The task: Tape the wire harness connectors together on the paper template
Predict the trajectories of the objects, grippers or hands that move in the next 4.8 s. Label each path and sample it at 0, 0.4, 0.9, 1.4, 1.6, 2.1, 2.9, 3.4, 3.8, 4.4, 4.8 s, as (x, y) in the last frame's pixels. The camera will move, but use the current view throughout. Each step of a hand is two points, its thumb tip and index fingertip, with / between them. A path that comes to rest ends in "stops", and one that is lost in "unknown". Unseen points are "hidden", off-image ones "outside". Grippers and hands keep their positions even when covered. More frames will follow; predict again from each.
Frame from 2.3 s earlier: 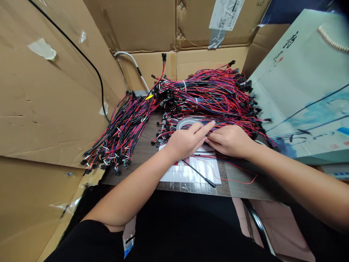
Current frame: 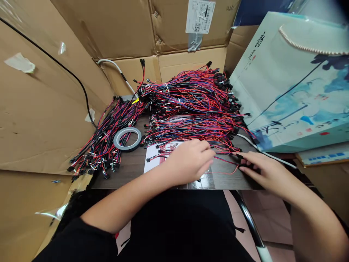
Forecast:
small piece of black tape: (239, 156) (247, 154) (245, 151) hidden hidden hidden hidden hidden hidden (255, 153) (261, 157)
wire harness with black sleeved lead and long red wire: (180, 166) (179, 166) (179, 166) (177, 165) (178, 165) (177, 165) (181, 165) (182, 164) (182, 163) (183, 163) (186, 161)
left hand: (212, 161)/(211, 156) (246, 170)/(233, 161) (241, 165)/(234, 160) (233, 162)/(230, 161) (233, 162)/(231, 159) (227, 165)/(226, 165) (196, 162)/(192, 164) (187, 162)/(183, 164) (181, 160)/(177, 162) (175, 160)/(177, 162) (181, 161)/(181, 162)
right hand: (242, 168)/(235, 155) (245, 166)/(238, 147) (243, 164)/(236, 145) (241, 164)/(237, 142) (240, 166)/(235, 145) (242, 166)/(236, 147) (239, 165)/(235, 146) (240, 165)/(244, 142) (240, 163)/(245, 142) (246, 165)/(252, 144) (249, 168)/(257, 147)

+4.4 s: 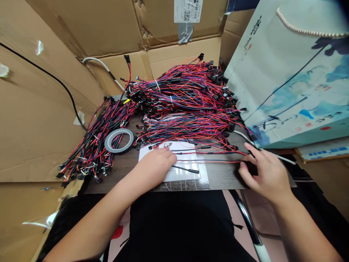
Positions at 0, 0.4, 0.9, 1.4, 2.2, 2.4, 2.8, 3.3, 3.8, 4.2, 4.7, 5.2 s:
small piece of black tape: (250, 151) (256, 155) (263, 152) (254, 151) (251, 146) (248, 148) (251, 148) (183, 152) (174, 153) (167, 154) (166, 157) (164, 157)
wire harness with black sleeved lead and long red wire: (176, 165) (179, 163) (186, 165) (174, 169) (169, 165) (167, 169) (166, 168) (164, 170) (165, 171) (164, 171) (163, 172) (160, 172)
left hand: (168, 162)/(170, 164) (174, 163)/(175, 164) (178, 164)/(179, 167) (176, 160)/(173, 165) (161, 161)/(159, 167) (161, 163)/(158, 169) (162, 161)/(164, 166) (162, 161)/(160, 168) (160, 161)/(160, 167) (160, 161)/(156, 168) (160, 161)/(162, 167) (158, 162)/(163, 166)
right hand: (241, 164)/(246, 143) (245, 167)/(252, 146) (250, 163)/(258, 143) (242, 162)/(248, 144) (237, 158)/(245, 140) (237, 159)/(242, 142) (237, 157)/(243, 140) (188, 160)/(177, 147) (171, 159)/(159, 152) (170, 158)/(167, 157) (174, 158)/(161, 161) (170, 161)/(163, 164)

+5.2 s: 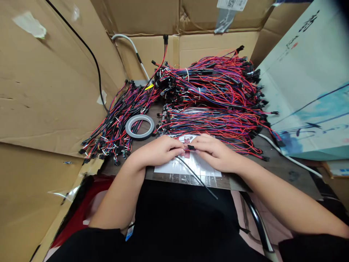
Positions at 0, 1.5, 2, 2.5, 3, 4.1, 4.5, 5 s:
wire harness with black sleeved lead and long red wire: (184, 162) (185, 163) (186, 162) (187, 159) (185, 161) (192, 162) (190, 162) (189, 163)
left hand: (184, 152)/(186, 157) (187, 152)/(188, 157) (187, 151)/(190, 156) (191, 148)/(193, 149) (190, 152)/(191, 154) (193, 153)/(191, 157) (192, 154)/(188, 157) (190, 153)/(190, 156)
right hand: (197, 152)/(188, 154) (195, 152)/(185, 144) (195, 150)/(185, 144) (197, 148)/(187, 142) (196, 151)/(186, 143) (196, 156)/(190, 140) (204, 147)/(200, 132) (198, 150)/(196, 151)

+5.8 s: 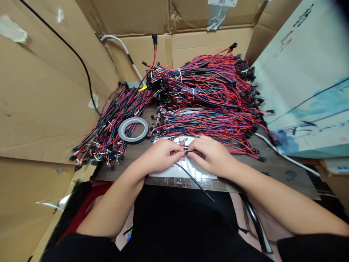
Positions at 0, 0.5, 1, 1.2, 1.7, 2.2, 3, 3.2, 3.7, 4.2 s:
red and blue wire with black connector: (232, 154) (232, 154) (235, 160) (234, 162) (232, 160) (232, 162) (234, 165) (234, 163) (236, 165) (234, 166)
right hand: (190, 154)/(191, 154) (217, 175)/(210, 168) (212, 161)/(210, 159) (191, 153)/(190, 153) (189, 152)/(189, 154) (189, 152)/(189, 153) (190, 154)/(187, 147) (190, 155)/(188, 154) (188, 153)/(190, 155) (189, 156)/(185, 155)

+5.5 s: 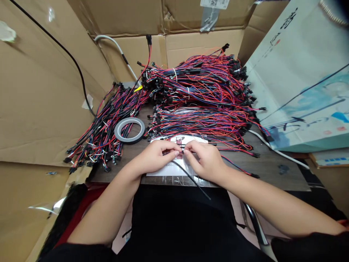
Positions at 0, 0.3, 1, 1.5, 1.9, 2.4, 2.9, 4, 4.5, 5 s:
wire harness with black sleeved lead and long red wire: (179, 165) (179, 166) (178, 166) (178, 164) (179, 163) (180, 163) (181, 165) (186, 155) stops
red and blue wire with black connector: (227, 160) (227, 160) (227, 159) (228, 158) (228, 159) (230, 160) (232, 161) (222, 153) stops
left hand: (180, 154)/(184, 154) (183, 154)/(184, 156) (181, 152)/(182, 157) (182, 151)/(182, 156) (180, 151)/(182, 153) (181, 153)/(183, 149) (181, 153)/(180, 152) (180, 150)/(180, 148) (143, 140)/(142, 131) (131, 145)/(130, 136)
right hand: (186, 152)/(186, 153) (186, 153)/(186, 153) (187, 153)/(183, 153) (186, 152)/(184, 152) (185, 154)/(186, 155) (188, 154)/(190, 155) (188, 152)/(191, 154) (240, 164)/(238, 154) (243, 160)/(244, 151) (234, 157)/(230, 145)

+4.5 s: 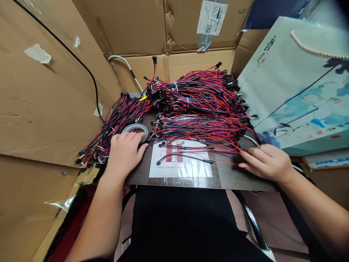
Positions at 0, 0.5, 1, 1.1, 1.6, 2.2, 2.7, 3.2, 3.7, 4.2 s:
roll of black tape: (135, 134) (131, 130) (202, 146) (209, 136) (210, 135) (208, 140) (207, 141) (191, 124) (186, 126) (184, 125)
left hand: (147, 143)/(146, 135) (138, 146)/(137, 138) (193, 152)/(201, 141) (197, 141)/(204, 131) (195, 137)/(202, 131) (193, 139)/(198, 138) (192, 135)/(193, 125) (197, 143)/(196, 135) (193, 140)/(190, 136) (193, 138)/(190, 133)
right hand: (239, 162)/(240, 154) (229, 158)/(225, 147) (202, 155)/(204, 142) (206, 142)/(210, 134) (206, 136)/(214, 132) (207, 137)/(210, 135) (219, 134)/(214, 136) (206, 137)/(209, 129) (199, 138)/(203, 144) (199, 140)/(206, 146)

